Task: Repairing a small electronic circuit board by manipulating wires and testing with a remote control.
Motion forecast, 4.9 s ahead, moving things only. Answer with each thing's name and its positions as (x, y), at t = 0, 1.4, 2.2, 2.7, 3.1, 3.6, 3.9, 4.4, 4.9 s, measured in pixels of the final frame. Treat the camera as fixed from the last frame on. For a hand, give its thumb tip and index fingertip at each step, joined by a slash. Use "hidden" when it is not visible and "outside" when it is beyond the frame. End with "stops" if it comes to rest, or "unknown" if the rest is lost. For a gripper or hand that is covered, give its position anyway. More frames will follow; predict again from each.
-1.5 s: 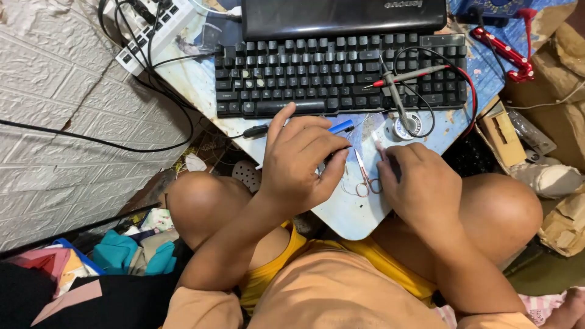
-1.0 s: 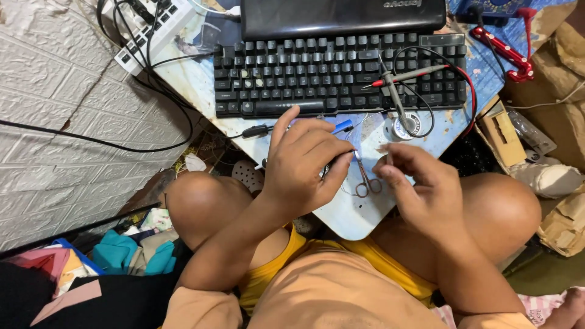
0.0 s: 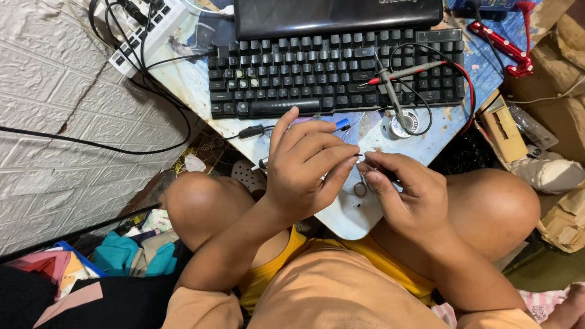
small green circuit board with wires: hidden hidden hidden hidden hidden (340, 167) (340, 159) (346, 146) (352, 133)
left hand: (354, 156)/(356, 152) (360, 164)/(363, 167) (357, 156)/(361, 152) (362, 157)/(363, 156) (363, 156)/(362, 160) (364, 146)/(365, 151) (368, 139)/(365, 140) (371, 129)/(370, 130) (376, 115)/(376, 116)
right hand: (370, 170)/(368, 157) (371, 169)/(363, 167) (372, 169)/(363, 161) (371, 169)/(361, 158) (372, 166)/(363, 162) (375, 156)/(368, 150) (376, 140)/(367, 143) (380, 133)/(367, 131) (383, 120)/(371, 119)

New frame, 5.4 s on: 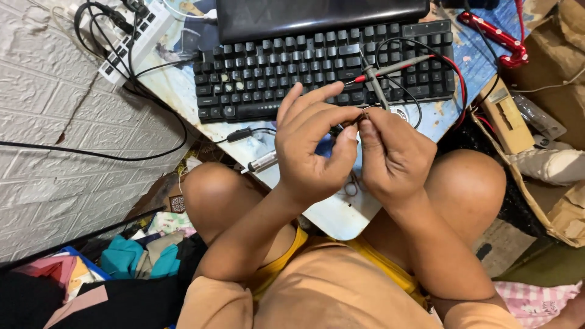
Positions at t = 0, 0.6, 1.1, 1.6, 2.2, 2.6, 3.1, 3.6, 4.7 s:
small green circuit board with wires: (336, 133) (335, 135) (327, 135) (324, 133) (322, 138) (324, 140) (336, 136) hidden hidden
thin metal blade: (363, 117) (359, 123) (361, 125) (360, 125) (358, 129) (356, 128) (361, 129) (365, 135) (364, 124)
left hand: (352, 126)/(359, 116) (342, 129)/(359, 116) (350, 124)/(355, 121) (345, 124)/(349, 123) (346, 126)/(349, 127) (349, 128)/(353, 120) (352, 130)/(357, 125) (355, 134)/(358, 134) (350, 129)/(357, 124)
right hand: (372, 118)/(356, 121) (373, 120)/(356, 129) (370, 126)/(354, 128) (365, 126)/(352, 126) (362, 128)/(351, 134) (358, 128)/(350, 136) (371, 129)/(358, 131) (380, 137)/(361, 140) (366, 127)/(358, 131)

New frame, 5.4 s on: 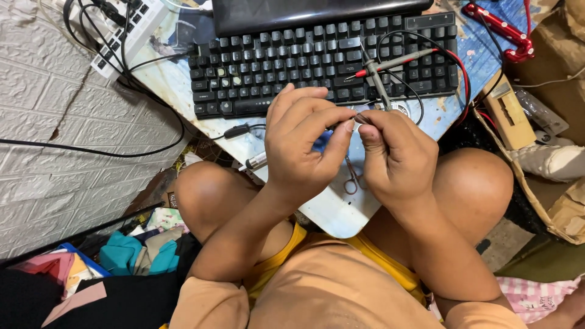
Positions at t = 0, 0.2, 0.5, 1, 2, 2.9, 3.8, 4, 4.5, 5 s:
left hand: (347, 121)/(350, 117) (347, 122)/(351, 118) (348, 121)/(351, 119) (351, 124)/(357, 128) (350, 122)/(353, 120) (351, 119)/(353, 116) (352, 123)/(354, 119) (354, 123)/(355, 118) (350, 119)/(351, 119) (345, 110)/(347, 114)
right hand: (367, 127)/(360, 120) (364, 128)/(359, 118) (367, 121)/(360, 122) (370, 127)/(359, 129) (362, 129)/(355, 121) (366, 128)/(357, 112) (366, 130)/(358, 115) (367, 132)/(358, 115) (366, 125)/(354, 114) (364, 116)/(353, 102)

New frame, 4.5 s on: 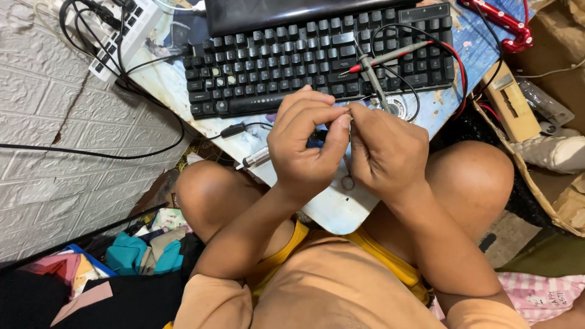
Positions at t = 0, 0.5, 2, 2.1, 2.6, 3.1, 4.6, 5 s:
small green circuit board with wires: hidden hidden hidden hidden (315, 136) (333, 149) hidden hidden
thin metal blade: hidden hidden (365, 111) (374, 110) (373, 119) (374, 111) (349, 124) (348, 122)
left hand: (342, 116)/(343, 115) (337, 106)/(338, 110) (340, 114)/(346, 111) (337, 116)/(347, 113) (339, 132)/(342, 127) (331, 127)/(347, 119) (335, 124)/(338, 119) (337, 122)/(340, 119)
right hand: (359, 121)/(347, 109) (357, 112)/(346, 98) (363, 121)/(349, 99) (360, 116)/(352, 103) (349, 122)/(357, 129) (351, 122)/(354, 126) (353, 131)/(350, 126) (353, 128)/(348, 123)

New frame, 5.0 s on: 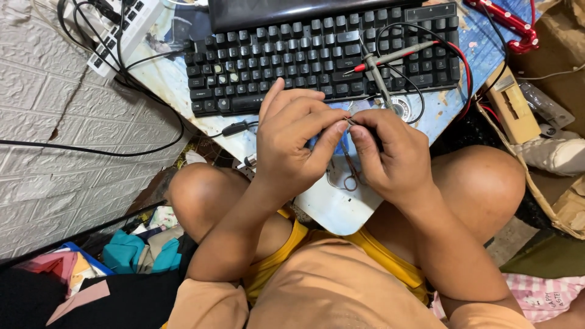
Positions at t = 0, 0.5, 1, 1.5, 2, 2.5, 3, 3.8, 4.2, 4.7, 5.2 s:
small green circuit board with wires: hidden hidden hidden hidden (311, 144) (316, 145) (319, 142) (318, 134) (319, 132) stops
right hand: (358, 129)/(353, 123) (361, 130)/(357, 124) (359, 132)/(358, 124) (358, 132)/(357, 124) (358, 131)/(355, 126) (359, 130)/(353, 127) (362, 131)/(356, 127) (362, 111)/(351, 117) (366, 109)/(354, 114) stops

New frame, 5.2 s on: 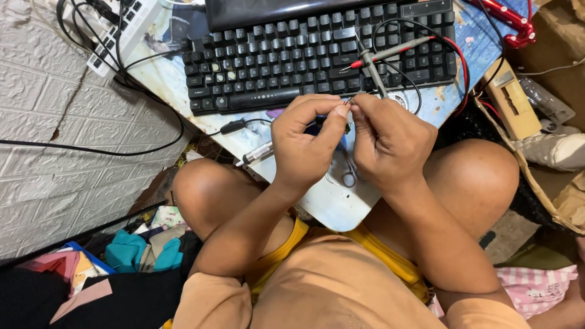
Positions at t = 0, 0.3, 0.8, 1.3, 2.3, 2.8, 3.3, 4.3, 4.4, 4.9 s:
small green circuit board with wires: (317, 125) (315, 126) (321, 131) (321, 133) (322, 125) (332, 121) (323, 121) (319, 127) stops
left hand: (339, 107)/(344, 106) (337, 107)/(343, 105) (343, 112)/(343, 110) (343, 112)/(343, 111) (338, 109)/(339, 110) (337, 119)/(351, 99) (332, 123)/(335, 90) (337, 127)/(338, 100) (336, 127)/(342, 102) (329, 112)/(342, 108)
right hand: (359, 101)/(348, 106) (369, 110)/(363, 98) (358, 115)/(355, 111) (352, 117)/(349, 118) (353, 110)/(348, 108) (363, 105)/(351, 100) (362, 103)/(348, 101) (351, 114)/(343, 112) stops

